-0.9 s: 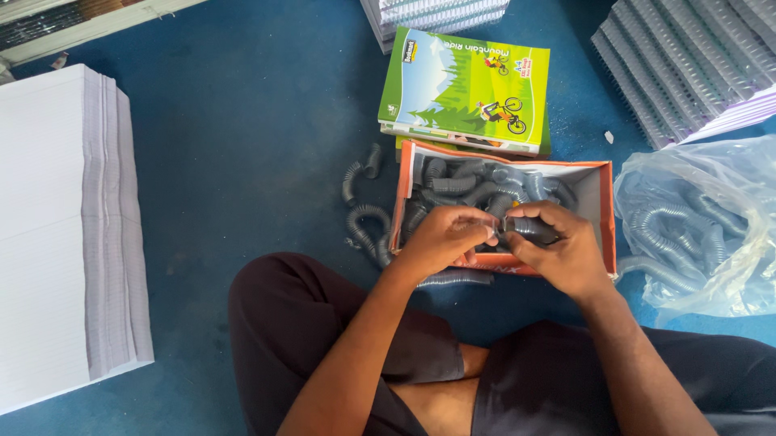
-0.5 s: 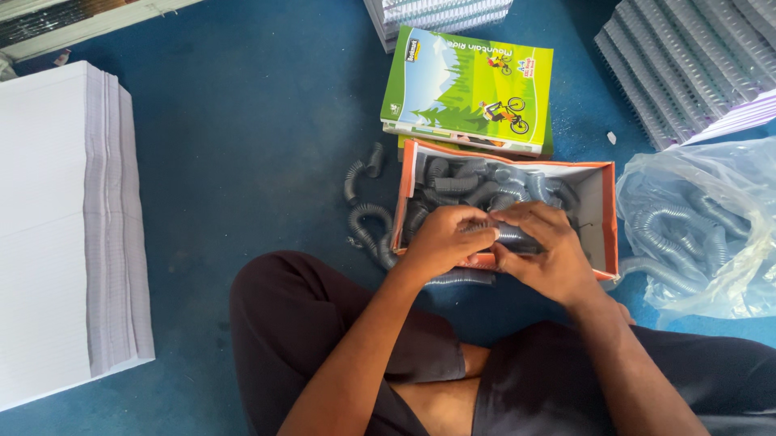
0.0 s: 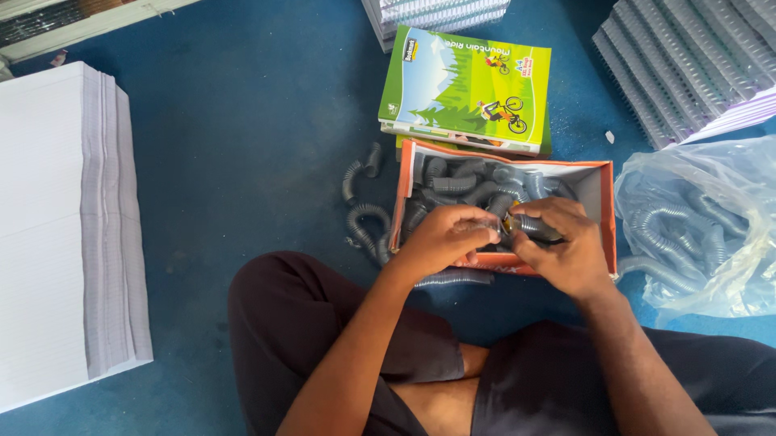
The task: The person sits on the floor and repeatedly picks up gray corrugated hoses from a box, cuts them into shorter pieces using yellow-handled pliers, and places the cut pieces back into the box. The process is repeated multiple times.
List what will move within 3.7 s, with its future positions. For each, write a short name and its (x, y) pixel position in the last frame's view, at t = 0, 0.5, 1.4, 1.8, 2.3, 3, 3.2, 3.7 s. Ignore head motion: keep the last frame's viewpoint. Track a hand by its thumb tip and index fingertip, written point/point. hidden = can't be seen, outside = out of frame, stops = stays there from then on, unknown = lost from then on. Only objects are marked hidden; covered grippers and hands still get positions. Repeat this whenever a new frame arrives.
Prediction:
gray corrugated hose: (514, 224) (499, 233) (501, 233) (483, 230) (461, 239) (454, 236) stops
yellow-handled pliers: (517, 214) (517, 214) (517, 214) (517, 214) (517, 214) (531, 221) (530, 217) (534, 210)
left hand: (491, 236)/(498, 224) (493, 237)/(490, 227) (494, 235)/(494, 222) (492, 231)/(497, 219) (479, 214)/(479, 211) (469, 201)/(467, 202) stops
right hand: (518, 237)/(519, 215) (498, 252)/(495, 220) (498, 250)/(494, 222) (512, 233)/(506, 218) (527, 218)/(536, 201) (531, 235)/(544, 220) (528, 232)/(548, 219) (534, 230)/(547, 211)

